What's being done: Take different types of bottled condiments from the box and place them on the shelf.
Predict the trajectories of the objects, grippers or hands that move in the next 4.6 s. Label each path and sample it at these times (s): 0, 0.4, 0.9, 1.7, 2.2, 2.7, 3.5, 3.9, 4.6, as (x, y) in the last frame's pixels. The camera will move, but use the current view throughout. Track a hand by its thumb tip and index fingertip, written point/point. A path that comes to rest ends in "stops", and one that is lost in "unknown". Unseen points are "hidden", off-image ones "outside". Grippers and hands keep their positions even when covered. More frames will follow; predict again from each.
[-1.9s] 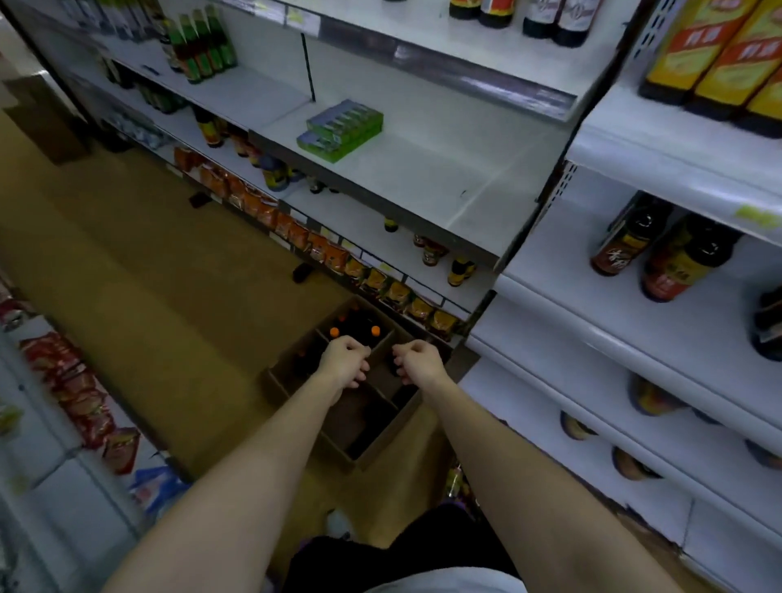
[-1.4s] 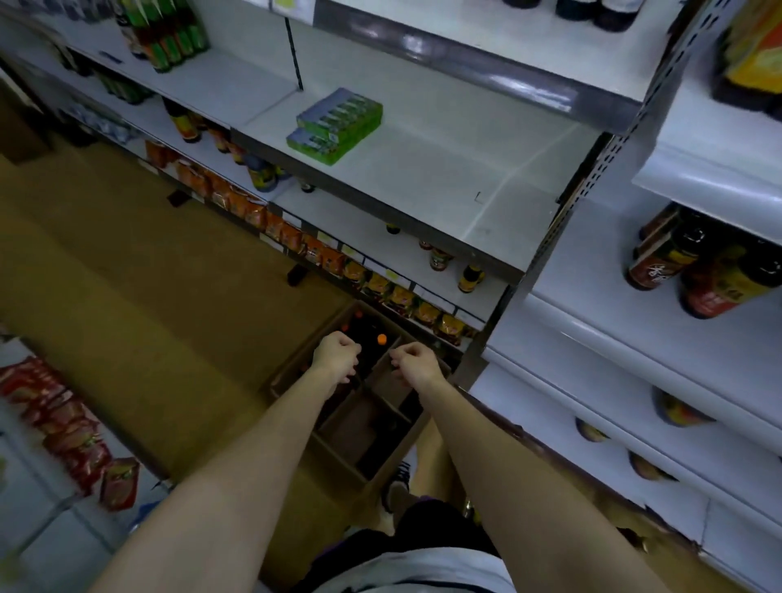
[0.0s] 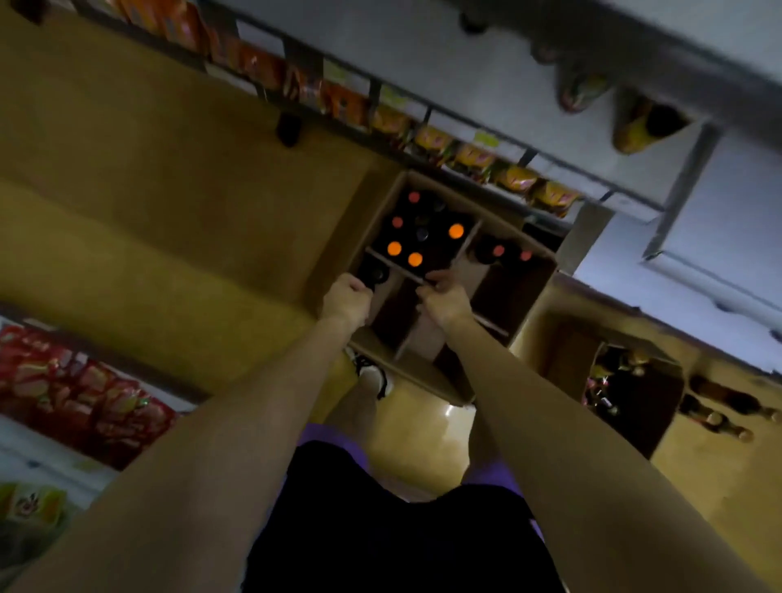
orange-capped soy sauce bottle: (415, 260) (415, 260) (414, 262) (447, 287) (544, 288) hidden hidden hidden hidden
left hand: (363, 290)/(366, 294) (366, 287)/(369, 287) (396, 276)/(397, 264) (431, 291)/(416, 263) (580, 315)/(512, 188) unknown
right hand: (424, 291)/(427, 282) (407, 280)/(408, 271) (405, 261)/(412, 253) (436, 279)/(436, 274) (564, 260)/(571, 243) unknown

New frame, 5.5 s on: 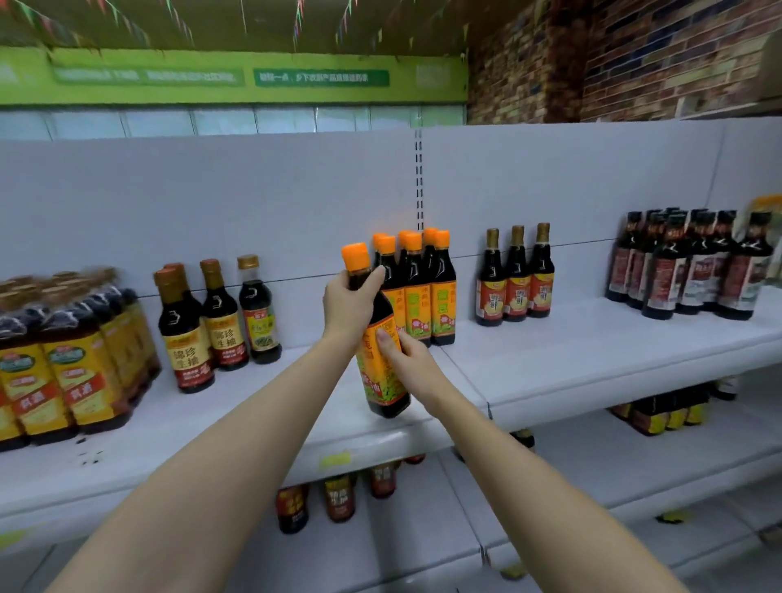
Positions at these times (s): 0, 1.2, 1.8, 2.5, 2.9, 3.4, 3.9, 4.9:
orange-capped soy sauce bottle: (376, 334) (400, 303) (400, 301) (400, 300) (400, 299) (400, 300) (400, 300) hidden
left hand: (380, 269)/(374, 286) (396, 334)/(392, 338) (402, 343)/(394, 337) (399, 343)/(393, 332) (400, 343)/(395, 334) (371, 359)/(371, 362) (208, 476)/(219, 485) outside
right hand: (378, 329)/(370, 336) (403, 334)/(404, 329) (408, 338)/(409, 335) (410, 339)/(412, 338) (410, 340)/(412, 339) (398, 355)/(399, 361) (239, 460)/(245, 476) outside

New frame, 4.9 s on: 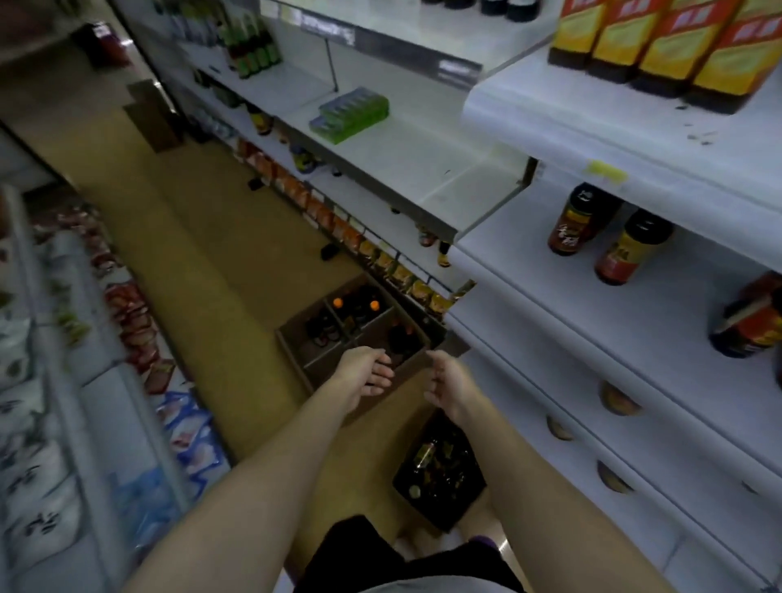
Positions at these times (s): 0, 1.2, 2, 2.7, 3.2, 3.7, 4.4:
orange-capped soy sauce bottle: (341, 311) (341, 311) (341, 311) (338, 307) (339, 307) (325, 259) (339, 135)
left hand: (379, 351)/(389, 365) (285, 262)/(292, 276) (308, 254)/(309, 256) (331, 303)/(335, 301) (334, 303)/(336, 301) (326, 251)/(320, 247) (330, 92)/(312, 82)
right hand: (426, 356)/(430, 367) (316, 260)/(311, 273) (334, 262)/(328, 274) (342, 306)/(340, 310) (340, 310)/(336, 312) (343, 250)/(343, 257) (325, 140)/(352, 128)

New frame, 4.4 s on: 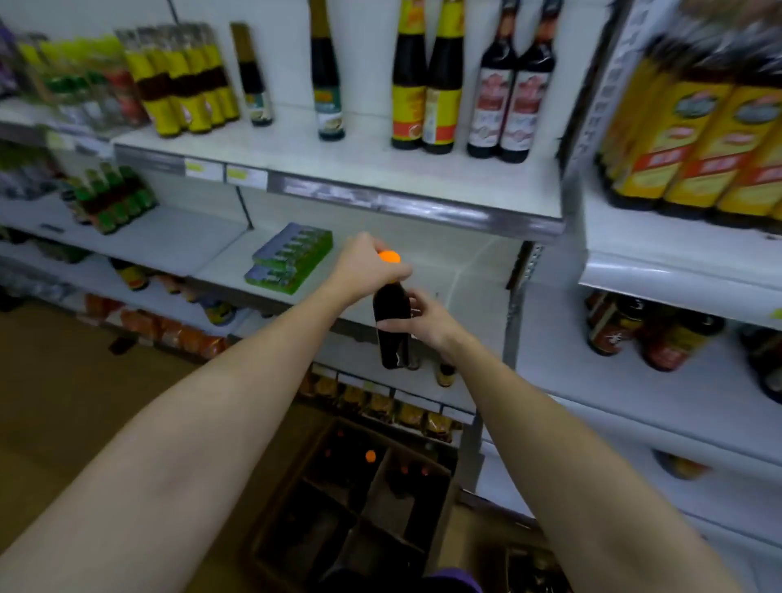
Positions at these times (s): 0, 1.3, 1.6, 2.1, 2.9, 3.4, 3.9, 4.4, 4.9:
orange-capped soy sauce bottle: (392, 313) outside outside outside outside outside outside outside outside
left hand: (405, 275)/(378, 269) outside outside outside outside outside outside outside outside
right hand: (379, 325)/(394, 296) outside outside outside outside outside outside outside outside

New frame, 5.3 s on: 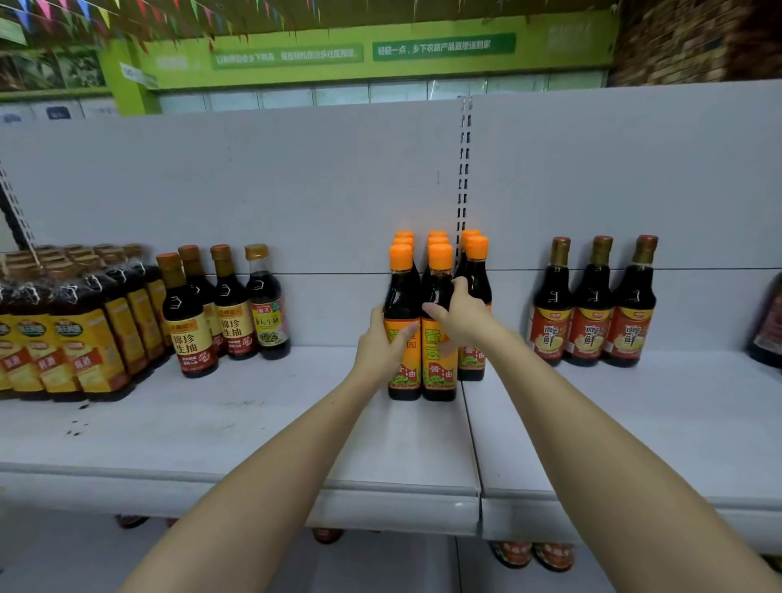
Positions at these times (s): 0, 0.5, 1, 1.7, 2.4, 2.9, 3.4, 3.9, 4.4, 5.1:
left hand: (412, 321)/(392, 306) (411, 320)/(390, 302) (397, 339)/(373, 329) (151, 467)/(162, 481) outside outside outside outside outside outside
right hand: (427, 309)/(454, 285) (424, 307)/(449, 283) (422, 350)/(449, 348) (184, 456)/(184, 478) outside outside outside outside outside outside

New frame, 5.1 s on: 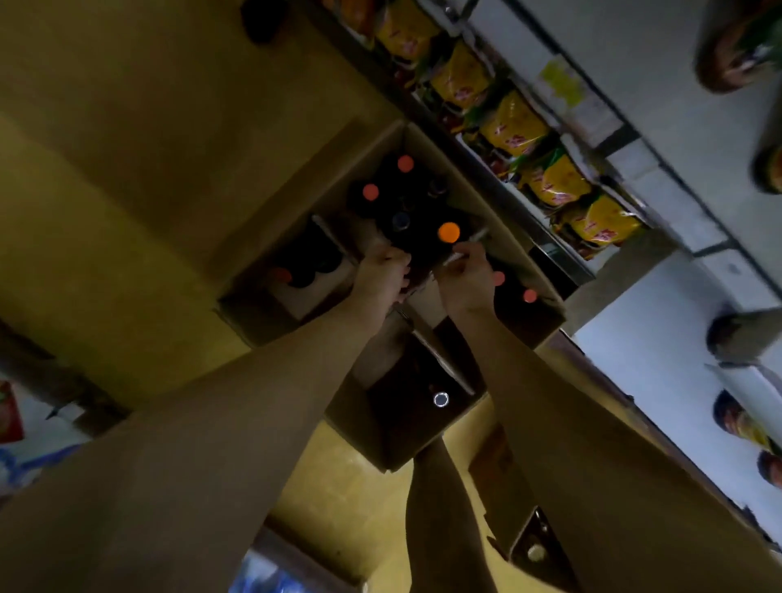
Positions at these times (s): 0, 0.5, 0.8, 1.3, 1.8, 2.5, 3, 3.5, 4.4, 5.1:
orange-capped soy sauce bottle: (444, 240) (443, 235) (427, 262) (403, 295) hidden hidden hidden hidden hidden hidden
left hand: (404, 259)/(409, 259) (401, 255)/(404, 252) (387, 267)/(389, 264) (357, 278)/(369, 282) (465, 448)/(453, 114) unknown
right hand: (443, 273)/(453, 251) (429, 240)/(441, 222) (418, 268)/(417, 257) (396, 303)/(395, 299) unknown

